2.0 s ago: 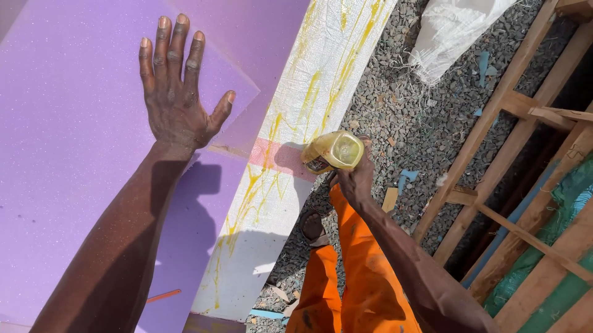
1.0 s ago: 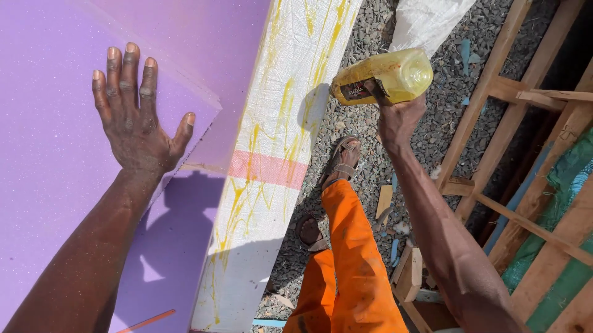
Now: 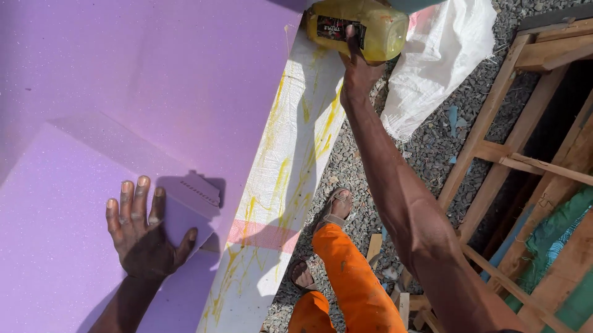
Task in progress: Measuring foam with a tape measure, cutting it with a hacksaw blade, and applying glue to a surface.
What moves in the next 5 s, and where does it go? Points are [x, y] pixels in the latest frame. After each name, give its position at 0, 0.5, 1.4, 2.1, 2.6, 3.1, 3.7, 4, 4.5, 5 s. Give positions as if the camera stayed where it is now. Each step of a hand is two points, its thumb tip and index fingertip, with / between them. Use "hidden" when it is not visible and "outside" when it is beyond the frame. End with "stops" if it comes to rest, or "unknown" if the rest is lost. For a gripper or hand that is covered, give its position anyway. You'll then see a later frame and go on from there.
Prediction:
yellow plastic glue bottle: [357, 28] [367, 30] [362, 69] [293, 212] [260, 332] [251, 327] outside [306, 273] [254, 332] outside
left hand: [195, 233]/[157, 193] [193, 232]/[157, 193] [191, 232]/[156, 191] [194, 215]/[161, 210] outside outside outside outside outside outside
right hand: [351, 36]/[374, 31] [378, 37]/[369, 36] [361, 76]/[356, 65] [297, 223]/[300, 208] outside/[270, 316] outside/[260, 311] outside [296, 286]/[315, 261] [265, 332]/outside outside

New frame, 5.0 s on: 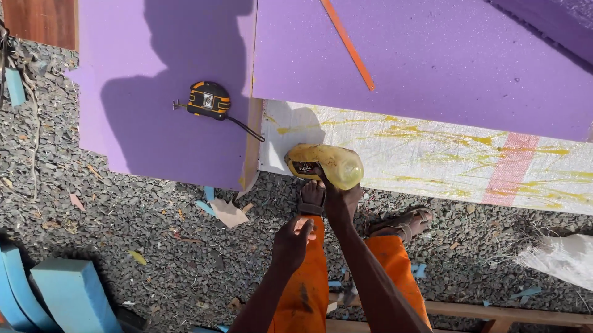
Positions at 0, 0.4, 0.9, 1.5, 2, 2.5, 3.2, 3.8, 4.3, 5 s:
yellow plastic glue bottle: [324, 165] [363, 175] [407, 199] [406, 231] [425, 243] [394, 214] [282, 180] [290, 191] [342, 187] [362, 164]
left hand: [311, 221]/[315, 227] [298, 212]/[302, 214] [323, 207]/[329, 216] [398, 223]/[389, 229] [423, 262]/[417, 255] [380, 246]/[396, 215] [258, 196]/[267, 209] [246, 219]/[255, 225] [244, 222]/[251, 226] [278, 156]/[272, 149]
right hand: [322, 169]/[341, 160] [366, 190]/[360, 184] [401, 212]/[410, 210] [418, 245]/[427, 218] [459, 231]/[430, 238] [398, 188]/[388, 214] [271, 159]/[294, 179] [274, 177]/[300, 195] [331, 173]/[347, 192] [356, 148]/[373, 171]

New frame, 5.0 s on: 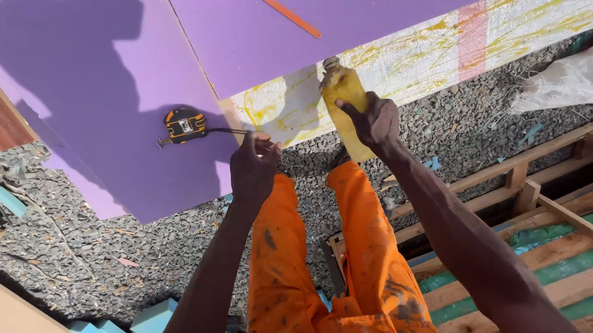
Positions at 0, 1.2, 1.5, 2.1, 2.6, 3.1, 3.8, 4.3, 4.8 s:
yellow plastic glue bottle: [348, 109] [446, 60] [465, 52] [438, 49] [481, 43] [464, 37] [365, 87] [275, 120] [275, 117]
left hand: [279, 142]/[271, 139] [293, 51]/[271, 29] [284, 50]/[266, 34] [273, 52]/[261, 27] [265, 50]/[258, 33] [266, 44]/[262, 18] [284, 38]/[271, 24] [296, 50]/[275, 29] [286, 41]/[275, 33]
right hand: [337, 99]/[361, 109] [434, 70]/[452, 63] [447, 64]/[466, 57] [425, 61]/[446, 57] [485, 31]/[498, 34] [461, 40]/[458, 49] [355, 99]/[369, 92] [269, 127]/[287, 123] [260, 130]/[280, 126]

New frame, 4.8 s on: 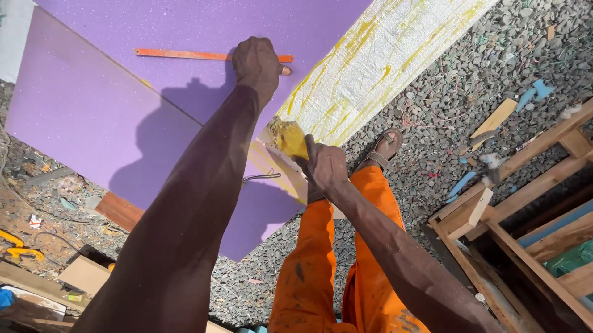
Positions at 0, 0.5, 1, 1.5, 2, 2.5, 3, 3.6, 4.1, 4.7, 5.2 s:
yellow plastic glue bottle: [296, 144] [287, 147] [319, 107] [355, 71] [346, 77] [382, 44] [367, 57] [389, 42] [327, 102] [422, 41] [434, 69]
left hand: [279, 70]/[266, 69] [269, 61]/[264, 66] [286, 75]/[258, 69] [263, 64]/[252, 64] [268, 66]/[252, 65] [278, 77]/[251, 74] [272, 76]/[253, 76] [266, 75]/[252, 71] [267, 70]/[256, 66] [264, 72]/[255, 69] [258, 67]/[249, 66]
right hand: [287, 162]/[304, 149] [285, 157]/[297, 145] [310, 117]/[329, 101] [343, 90]/[365, 69] [343, 94]/[349, 86] [371, 53]/[391, 45] [361, 59]/[375, 61] [374, 72]/[393, 47] [325, 119]/[340, 102] [404, 31]/[433, 40] [397, 69]/[406, 91]

